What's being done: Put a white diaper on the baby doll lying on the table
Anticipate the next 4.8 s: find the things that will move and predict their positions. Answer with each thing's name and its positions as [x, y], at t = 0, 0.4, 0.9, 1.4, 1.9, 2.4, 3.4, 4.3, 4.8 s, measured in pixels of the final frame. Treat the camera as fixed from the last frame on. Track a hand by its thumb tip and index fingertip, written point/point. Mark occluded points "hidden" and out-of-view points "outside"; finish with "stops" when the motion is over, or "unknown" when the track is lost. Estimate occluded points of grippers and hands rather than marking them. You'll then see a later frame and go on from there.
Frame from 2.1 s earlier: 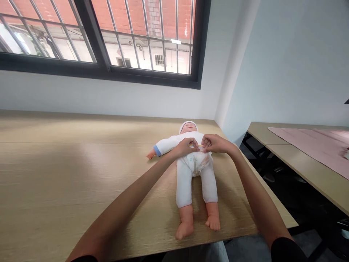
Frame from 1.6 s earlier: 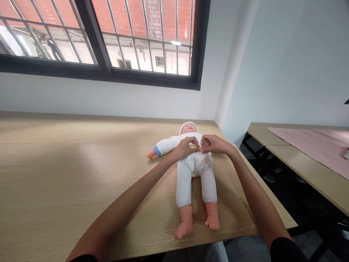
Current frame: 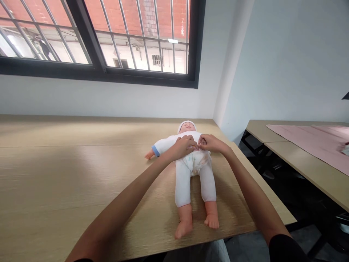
left hand: [195, 148]/[198, 151] [194, 148]/[198, 152] [194, 147]/[198, 147] [195, 146]/[198, 151] [194, 146]/[198, 150] [195, 148]/[198, 153] [162, 151]/[159, 147] [162, 149]/[161, 147] [165, 155]/[161, 148]
right hand: [201, 147]/[200, 146] [200, 147]/[200, 145] [208, 136]/[208, 137] [208, 136]/[208, 138] [210, 149]/[208, 149] [206, 151]/[202, 149] [219, 147]/[218, 144] [216, 149]/[218, 145] [214, 152]/[217, 147]

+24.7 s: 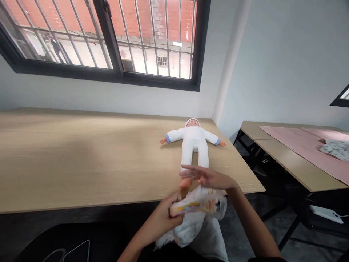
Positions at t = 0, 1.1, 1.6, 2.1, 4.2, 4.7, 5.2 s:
baby doll in white outfit: [194, 143] [194, 143] [193, 137] stops
white printed diaper: [192, 216] [202, 202] [216, 181] hidden hidden [193, 158] [193, 154]
left hand: [185, 217]/[182, 211] [179, 167]/[181, 165] [197, 166]/[203, 173] [178, 149]/[196, 157] [189, 157]/[202, 155] [187, 172]/[197, 169] [183, 174]/[177, 162]
right hand: [202, 174]/[183, 164] [209, 193]/[204, 184] [221, 183]/[215, 177] unknown

